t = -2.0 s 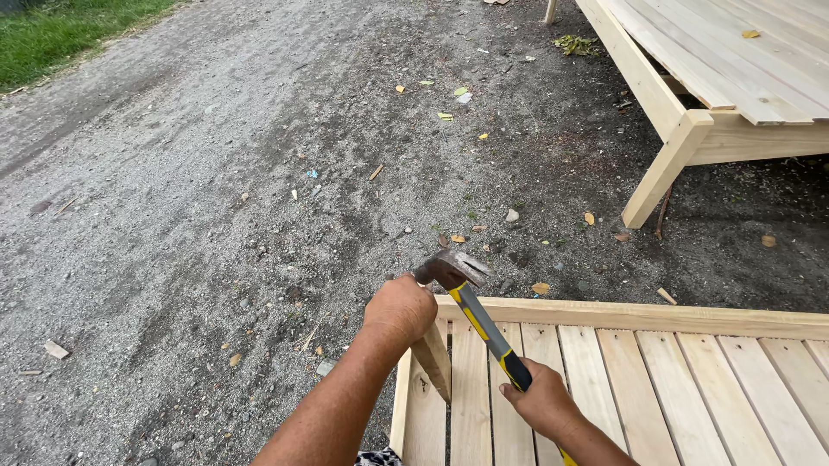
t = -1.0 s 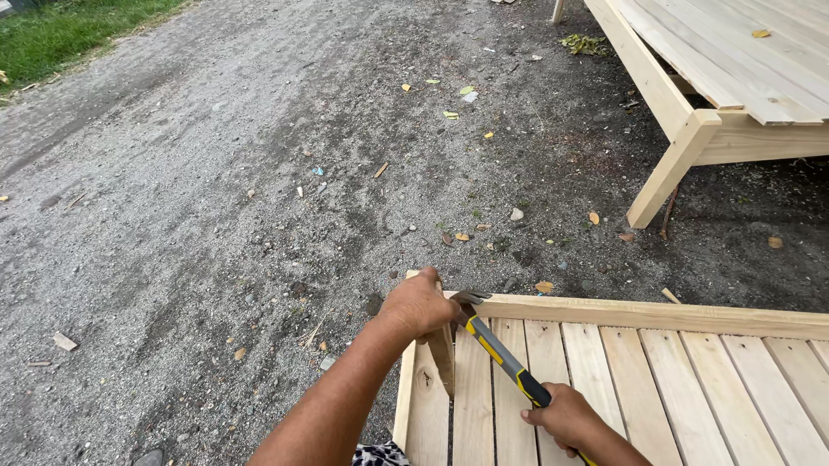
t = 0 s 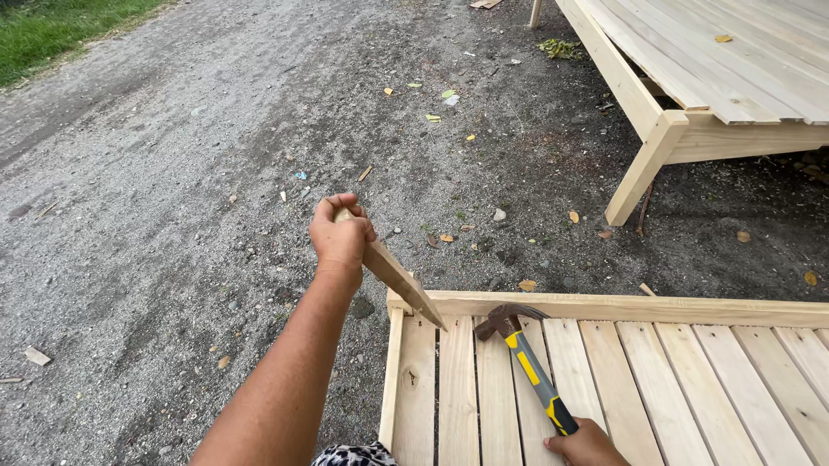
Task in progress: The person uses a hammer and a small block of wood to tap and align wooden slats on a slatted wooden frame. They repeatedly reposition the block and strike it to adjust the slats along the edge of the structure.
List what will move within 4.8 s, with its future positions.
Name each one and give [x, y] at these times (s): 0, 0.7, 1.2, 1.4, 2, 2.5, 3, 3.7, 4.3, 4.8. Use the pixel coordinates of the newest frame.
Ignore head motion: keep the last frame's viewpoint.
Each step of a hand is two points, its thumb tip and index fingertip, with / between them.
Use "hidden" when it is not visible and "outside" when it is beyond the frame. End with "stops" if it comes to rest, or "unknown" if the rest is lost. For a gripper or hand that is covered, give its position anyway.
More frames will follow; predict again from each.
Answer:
claw hammer with yellow, grey and black handle: [536, 375] [537, 373] [530, 376] [538, 352] [548, 349] [536, 347] [556, 362] [555, 348] [503, 370] [518, 352]
tapered wooden block: [389, 268] [463, 331] [471, 333] [452, 330] [465, 336] [462, 338] [458, 279] stops
left hand: [373, 228]/[360, 197] [463, 311]/[464, 279] [486, 332]/[475, 275] [474, 303]/[426, 235] [479, 336]/[433, 254] [475, 341]/[427, 254] [420, 352]/[401, 304] [456, 368]/[463, 344] [445, 397]/[454, 379] [459, 402]/[454, 379]
right hand: [534, 439]/[549, 432] [536, 436]/[550, 434] [534, 435]/[549, 434] [538, 406]/[552, 410] [549, 401]/[572, 409] [546, 400]/[567, 410] [554, 415]/[570, 418] [545, 405]/[559, 413] [517, 423]/[531, 416] [520, 410]/[533, 402]

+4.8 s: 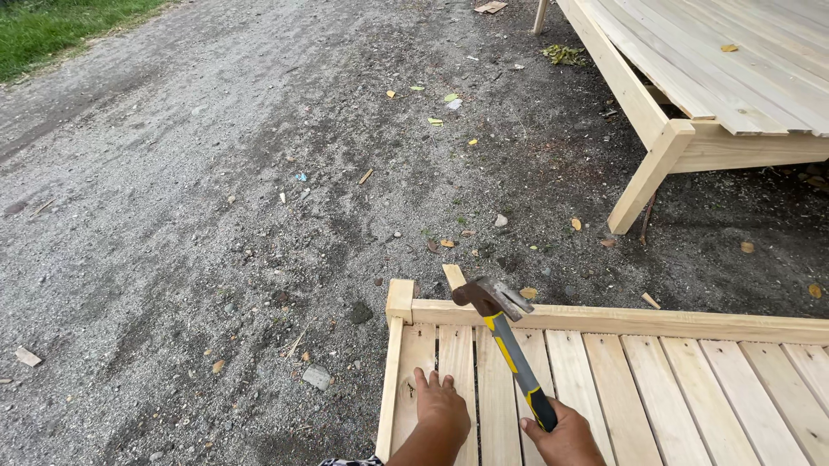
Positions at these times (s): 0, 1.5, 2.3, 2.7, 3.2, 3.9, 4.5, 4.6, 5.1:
claw hammer with yellow, grey and black handle: [518, 362] [520, 356] [494, 375] [547, 390] [558, 389] [508, 344] [519, 329] [520, 326] [516, 284]
left hand: [458, 413]/[453, 389] [459, 418]/[452, 392] [455, 420]/[447, 391] [512, 443]/[515, 409] [508, 448]/[510, 413] [474, 344]/[474, 308] [476, 321]/[480, 286] [475, 323]/[481, 287] [473, 315]/[484, 293]
right hand: [520, 422]/[533, 414] [526, 411]/[538, 401] [515, 436]/[523, 427] [552, 455]/[566, 445] [564, 456]/[580, 449] [496, 340]/[496, 366] [504, 312]/[507, 327] [507, 312]/[509, 325] [497, 278]/[501, 289]

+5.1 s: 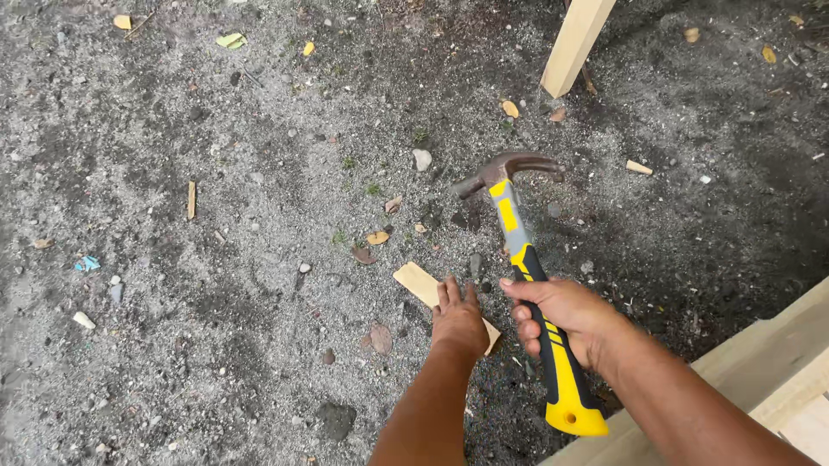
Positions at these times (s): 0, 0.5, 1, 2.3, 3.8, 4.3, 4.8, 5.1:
claw hammer with yellow, grey and black handle: [532, 278] [519, 261] [501, 272] [569, 311] [757, 389] [767, 397] [768, 378] [776, 385]
tapered wooden block: [444, 306] [444, 306] [447, 298] outside outside outside outside outside
left hand: [475, 313]/[467, 272] [464, 336]/[476, 313] [468, 332]/[480, 304] [569, 441]/[436, 369] outside/[597, 374] [682, 465]/[601, 376] [674, 458]/[599, 366] [670, 456]/[595, 375]
right hand: [502, 282]/[516, 296] [491, 274]/[507, 280] [475, 284]/[482, 290] [544, 318]/[563, 343] [755, 452]/[785, 452] outside/[815, 456] [811, 453]/outside [816, 458]/outside

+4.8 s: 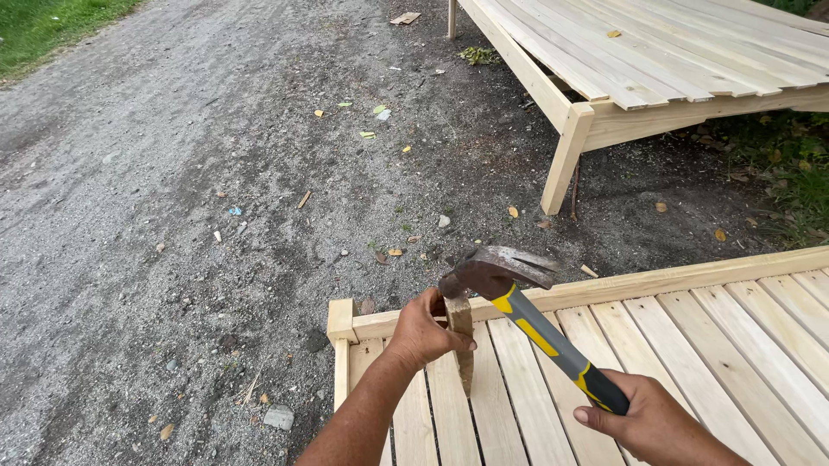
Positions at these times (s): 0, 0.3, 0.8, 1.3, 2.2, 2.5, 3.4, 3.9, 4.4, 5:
claw hammer with yellow, grey and black handle: [565, 356] [573, 368] [567, 389] [560, 413] [529, 376] [530, 372] [561, 356] [560, 363] [545, 355] [545, 361]
tapered wooden block: [461, 339] [460, 334] [468, 331] [458, 333] [480, 329] [469, 352] stops
left hand: [476, 350]/[459, 299] [476, 352]/[457, 306] [484, 349]/[463, 297] [474, 351]/[454, 295] [488, 338]/[479, 261] [500, 296]/[476, 272] [474, 291]/[459, 277] [474, 289]/[458, 273] [479, 295]/[458, 275] [476, 298]/[458, 276]
right hand: [578, 411]/[603, 418] [584, 421]/[614, 429] [582, 448]/[588, 433] [568, 465]/[579, 445] [551, 429]/[558, 412] [551, 426]/[557, 409] [561, 401]/[579, 404] [556, 409]/[569, 405] [550, 406]/[565, 412] [551, 417]/[569, 413]

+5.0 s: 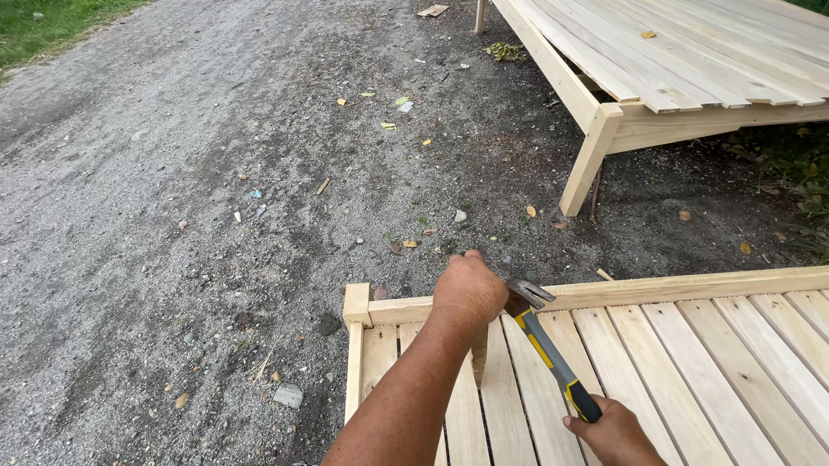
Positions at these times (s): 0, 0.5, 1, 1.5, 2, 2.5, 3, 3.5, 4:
claw hammer with yellow, grey and black handle: [554, 360] [550, 386] [581, 372] [597, 363] [604, 359] [587, 357] [580, 374] [580, 372] [567, 371]
tapered wooden block: [479, 338] [478, 336] [478, 335] [479, 336] [477, 337] [478, 336] [477, 336] [477, 338] [510, 348]
left hand: [492, 291]/[474, 269] [487, 289]/[471, 265] [487, 287]/[470, 263] [486, 289]/[471, 263] [486, 288]/[471, 264] [487, 297]/[480, 288] [487, 288]/[471, 267] [488, 291]/[468, 265] [529, 357]/[527, 300]
right hand: [557, 416]/[576, 413] [552, 438]/[570, 431] [592, 418]/[608, 409] [587, 411]/[605, 411] [588, 400]/[607, 404] [580, 403]/[601, 411] [578, 421]/[595, 418] [574, 426]/[593, 423] [561, 426]/[582, 419]

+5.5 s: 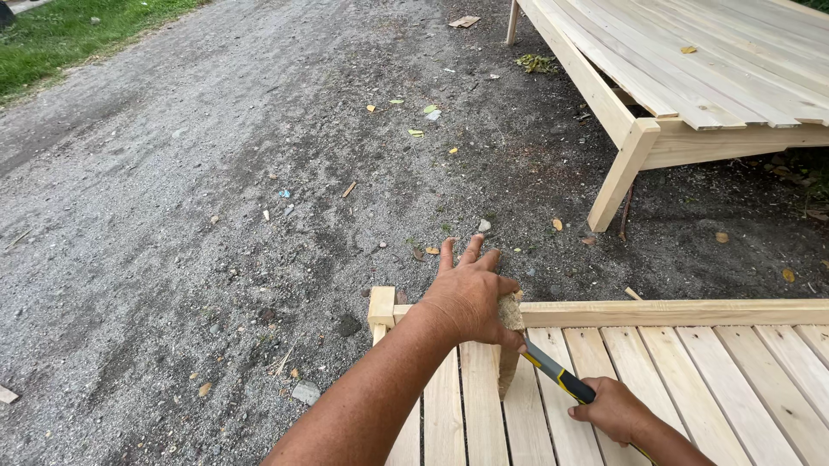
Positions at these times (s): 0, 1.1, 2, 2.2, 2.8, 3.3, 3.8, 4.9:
claw hammer with yellow, grey and black handle: [560, 375] [572, 360] [594, 385] [593, 385] [557, 402] [539, 353] [522, 367] [532, 380]
tapered wooden block: [510, 344] [509, 345] [486, 326] [457, 307] [424, 318] [416, 316] stops
left hand: [520, 358]/[514, 293] [524, 362]/[518, 293] [504, 324]/[474, 266] [469, 310]/[457, 251] [449, 291]/[426, 250] [438, 275]/[406, 245] stops
right hand: [565, 412]/[573, 403] [583, 397]/[590, 391] [625, 444]/[627, 430] [620, 442]/[620, 427] [553, 441]/[566, 433] [537, 397]/[548, 388] [527, 414]/[540, 411] [533, 417]/[549, 419]

